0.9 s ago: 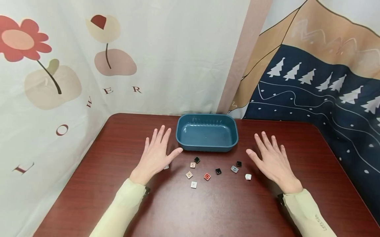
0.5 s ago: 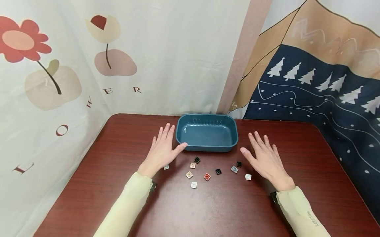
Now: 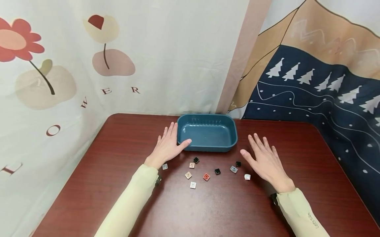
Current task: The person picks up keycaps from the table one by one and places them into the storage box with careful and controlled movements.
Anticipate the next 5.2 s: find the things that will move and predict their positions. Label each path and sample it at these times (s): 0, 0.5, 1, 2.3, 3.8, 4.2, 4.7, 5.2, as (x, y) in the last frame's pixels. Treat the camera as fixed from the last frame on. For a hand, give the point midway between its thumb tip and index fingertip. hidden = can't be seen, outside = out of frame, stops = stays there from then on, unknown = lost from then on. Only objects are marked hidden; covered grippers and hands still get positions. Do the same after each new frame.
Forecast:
white keycap: (247, 177) (247, 177) (247, 177) (247, 177) (233, 147) (226, 141) (219, 139) (215, 140)

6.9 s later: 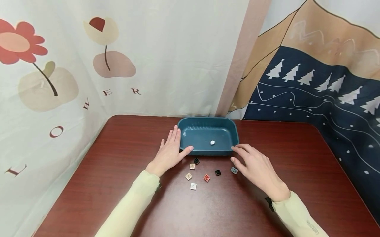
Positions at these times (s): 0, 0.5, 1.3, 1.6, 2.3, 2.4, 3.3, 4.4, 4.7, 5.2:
dark gray keycap: (234, 170) (234, 171) (233, 171) (233, 171) (233, 173) (233, 173) (233, 170) (232, 145) (227, 140) (223, 139)
right hand: (227, 155) (225, 165) (225, 173) (225, 173) (227, 175) (228, 175) (229, 172) (226, 145) (222, 141) (217, 139)

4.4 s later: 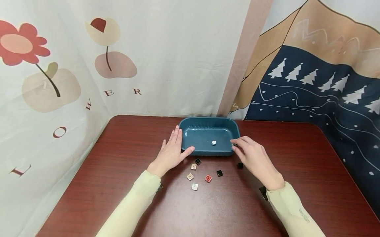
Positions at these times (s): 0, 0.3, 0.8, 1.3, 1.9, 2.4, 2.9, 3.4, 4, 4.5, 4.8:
dark gray keycap: (233, 145) (229, 140) (224, 139) (222, 140) (220, 146) stops
right hand: (227, 146) (223, 141) (218, 139) (216, 139) (219, 137) (227, 143) (234, 154) (233, 164) (231, 168) (234, 172) (235, 173)

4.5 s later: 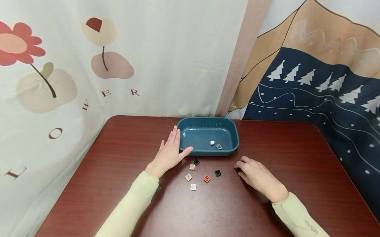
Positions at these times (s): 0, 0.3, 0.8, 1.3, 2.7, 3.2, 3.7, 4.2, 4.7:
black keycap: (238, 170) (239, 170) (240, 168) (241, 163) (233, 146) (232, 142) (228, 138) (224, 137) (223, 137)
right hand: (233, 172) (234, 173) (235, 170) (235, 164) (227, 146) (225, 142) (222, 138) (218, 138) (217, 138)

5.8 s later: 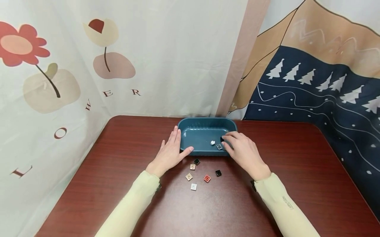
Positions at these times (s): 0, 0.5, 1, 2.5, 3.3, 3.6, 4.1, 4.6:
black keycap: (218, 173) (218, 173) (218, 173) hidden (219, 179) (220, 172) (223, 159) (227, 145)
right hand: (217, 142) (217, 151) (216, 159) (208, 180) (214, 180) (215, 174) (218, 160) (222, 147)

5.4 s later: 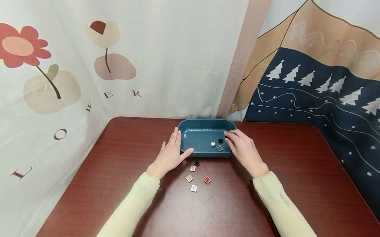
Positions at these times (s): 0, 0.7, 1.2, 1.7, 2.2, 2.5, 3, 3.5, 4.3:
black keycap: (226, 137) (223, 139) (224, 146) stops
right hand: (220, 138) (217, 139) (221, 135) (226, 138) (225, 143) (225, 143) unknown

